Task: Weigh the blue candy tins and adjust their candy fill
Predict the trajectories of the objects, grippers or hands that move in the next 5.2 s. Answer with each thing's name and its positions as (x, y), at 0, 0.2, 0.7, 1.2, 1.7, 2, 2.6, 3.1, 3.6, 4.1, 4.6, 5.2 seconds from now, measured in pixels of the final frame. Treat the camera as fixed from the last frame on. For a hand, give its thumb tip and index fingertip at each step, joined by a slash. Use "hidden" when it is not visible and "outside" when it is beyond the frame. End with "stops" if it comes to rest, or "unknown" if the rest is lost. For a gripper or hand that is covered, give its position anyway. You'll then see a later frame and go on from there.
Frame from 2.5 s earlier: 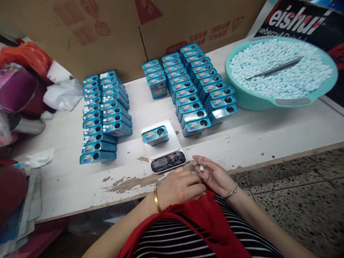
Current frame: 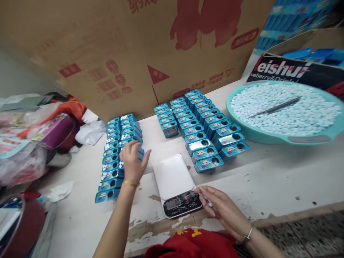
blue candy tin: (131, 165) (131, 165) (175, 168) (170, 178) (170, 178) (170, 178) (170, 178) (170, 178) (170, 178) (170, 178) (170, 178) (173, 167)
left hand: (150, 150)/(143, 145) (138, 168)/(134, 166) (177, 174)/(173, 174) (155, 183)/(156, 179) (159, 203)/(161, 195) (153, 205)/(151, 190) (167, 193)/(169, 180) (149, 198)/(148, 186) (150, 202)/(151, 192) (170, 186)/(168, 180) (175, 183)/(169, 165) (173, 172)/(172, 153)
right hand: (200, 187)/(196, 194) (203, 188)/(199, 193) (203, 188)/(201, 189) (196, 187)/(199, 191) (196, 200)/(203, 205) (192, 194)/(199, 195) (171, 179)/(167, 176) (182, 177)/(184, 173) (191, 187)/(195, 183) (182, 184)/(185, 181) (196, 190)/(199, 191) (202, 185)/(203, 189)

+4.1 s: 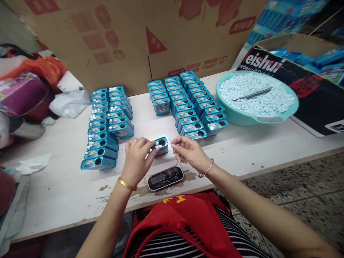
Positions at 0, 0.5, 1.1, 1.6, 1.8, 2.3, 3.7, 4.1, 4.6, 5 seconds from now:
blue candy tin: (159, 146) (159, 146) (163, 135) (163, 107) (164, 106) (165, 106) (164, 113) stops
blue candy tin: (119, 128) (119, 128) (119, 128) (119, 128) (119, 128) (119, 128) (157, 149) stops
left hand: (159, 150)/(157, 145) (164, 146)/(160, 131) (162, 139)/(163, 120) (163, 110)/(163, 98) (163, 109)/(163, 105) (162, 110)/(166, 103) (162, 153)/(156, 144) (137, 177)/(137, 175) (141, 171)/(141, 162) (161, 161)/(158, 149)
right hand: (171, 145)/(173, 145) (181, 153)/(183, 156) (186, 152)/(186, 157) (186, 149)/(184, 156) (186, 149)/(184, 156) (185, 150)/(184, 156) (183, 158)/(183, 161) (186, 159)/(187, 157) (185, 158)/(188, 161) (185, 157)/(187, 161)

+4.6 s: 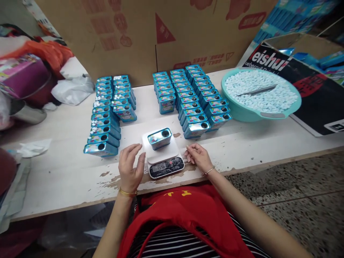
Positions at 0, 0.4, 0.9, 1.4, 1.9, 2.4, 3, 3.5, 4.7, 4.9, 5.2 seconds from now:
blue candy tin: (160, 138) (160, 138) (165, 111) hidden hidden hidden hidden hidden hidden hidden hidden
blue candy tin: (123, 110) (123, 110) (123, 110) (135, 117) (150, 125) (160, 136) (160, 136) (160, 136) (161, 138) stops
left hand: (144, 155)/(144, 147) (164, 147)/(162, 135) (167, 115)/(166, 106) (143, 108)/(138, 100) (149, 127)/(145, 127) (156, 130)/(151, 124) (140, 146)/(140, 142) (158, 148)/(159, 136) (154, 147)/(163, 142) (158, 148)/(166, 145) (156, 148)/(165, 142)
right hand: (187, 147)/(190, 151) (187, 146)/(189, 151) (188, 143)/(188, 150) (188, 145)/(187, 152) (189, 145)/(189, 152) (190, 145)/(191, 152) (189, 147)/(191, 153) (188, 146)/(190, 152) (174, 141)/(172, 141) stops

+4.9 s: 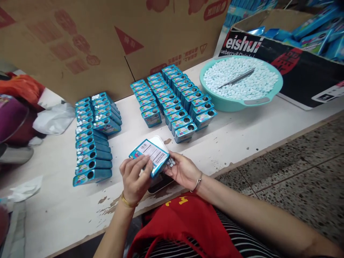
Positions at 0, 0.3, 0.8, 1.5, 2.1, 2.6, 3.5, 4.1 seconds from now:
handful of pale blue candies: (171, 162) (169, 164) (181, 161) (188, 163) (173, 163) (171, 161) (187, 161) (190, 163)
left hand: (146, 167)/(153, 164) (146, 167)/(152, 161) (150, 159)/(143, 150) (130, 166)/(124, 156) (150, 163)/(154, 154) (147, 166)/(153, 158) (149, 161)/(140, 148) (130, 163)/(125, 152)
right hand: (166, 152)/(163, 154) (166, 154)/(162, 156) (178, 155)/(173, 155) (186, 158)/(181, 156) (171, 153)/(168, 153) (167, 154)/(163, 151) (185, 156)/(181, 154) (190, 158)/(183, 156)

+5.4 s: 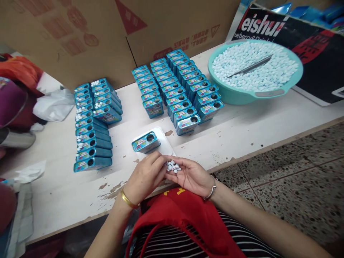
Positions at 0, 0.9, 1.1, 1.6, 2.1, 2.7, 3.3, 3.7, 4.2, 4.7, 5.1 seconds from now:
blue candy tin: (146, 143) (146, 141) (146, 126) hidden hidden hidden hidden hidden hidden hidden hidden
blue candy tin: (104, 113) (104, 113) (104, 113) (104, 113) (111, 116) (129, 153) (129, 153) (129, 153) (129, 153) (157, 117) (157, 121)
handful of pale blue candies: (173, 166) (180, 157) (182, 156) (184, 146) (165, 154) (181, 162) (167, 161) (157, 158) (160, 164) (175, 156) (173, 156)
left hand: (166, 167)/(170, 164) (153, 147)/(149, 132) (151, 130)/(148, 119) (131, 110)/(127, 102) (111, 120)/(109, 121) (116, 163)/(112, 159) (129, 187)/(134, 179) (116, 180)/(111, 168) (137, 159)/(129, 143) (158, 124)/(158, 113) (109, 107)/(107, 104)
right hand: (172, 160)/(167, 157) (178, 151)/(169, 149) (181, 150)/(173, 149) (182, 143)/(179, 140) (164, 148)/(162, 146) (178, 158)/(175, 155) (166, 155)/(160, 156) (153, 152)/(149, 153) (157, 158)/(153, 158) (171, 149)/(169, 150) (168, 150)/(166, 151)

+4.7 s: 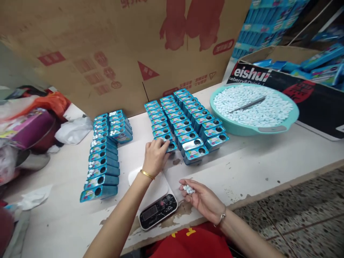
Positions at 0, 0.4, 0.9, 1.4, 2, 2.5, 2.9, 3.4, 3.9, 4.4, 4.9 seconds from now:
blue candy tin: (119, 133) (123, 133) (149, 174) (143, 180) stops
handful of pale blue candies: (189, 189) (186, 189) (192, 194) (195, 207) (185, 203) (165, 198) (170, 201) (167, 194) (189, 191) (198, 198) (194, 203)
left hand: (170, 153)/(171, 143) (127, 135)/(125, 131) (147, 175)/(142, 176) (120, 185)/(115, 179) (115, 206)/(112, 195) (153, 212)/(157, 201) (161, 203)/(165, 200) (148, 191)/(151, 190) (117, 185)/(117, 179) (114, 196)/(115, 191) (135, 201)/(132, 187)
right hand: (184, 181)/(182, 182) (181, 181)/(179, 182) (188, 188)/(184, 187) (191, 198)/(186, 198) (184, 194)/(175, 194) (166, 185)/(154, 186) (169, 189)/(160, 188) (167, 184)/(158, 183) (187, 183)/(181, 181) (196, 193)/(190, 186) (191, 196)/(185, 190)

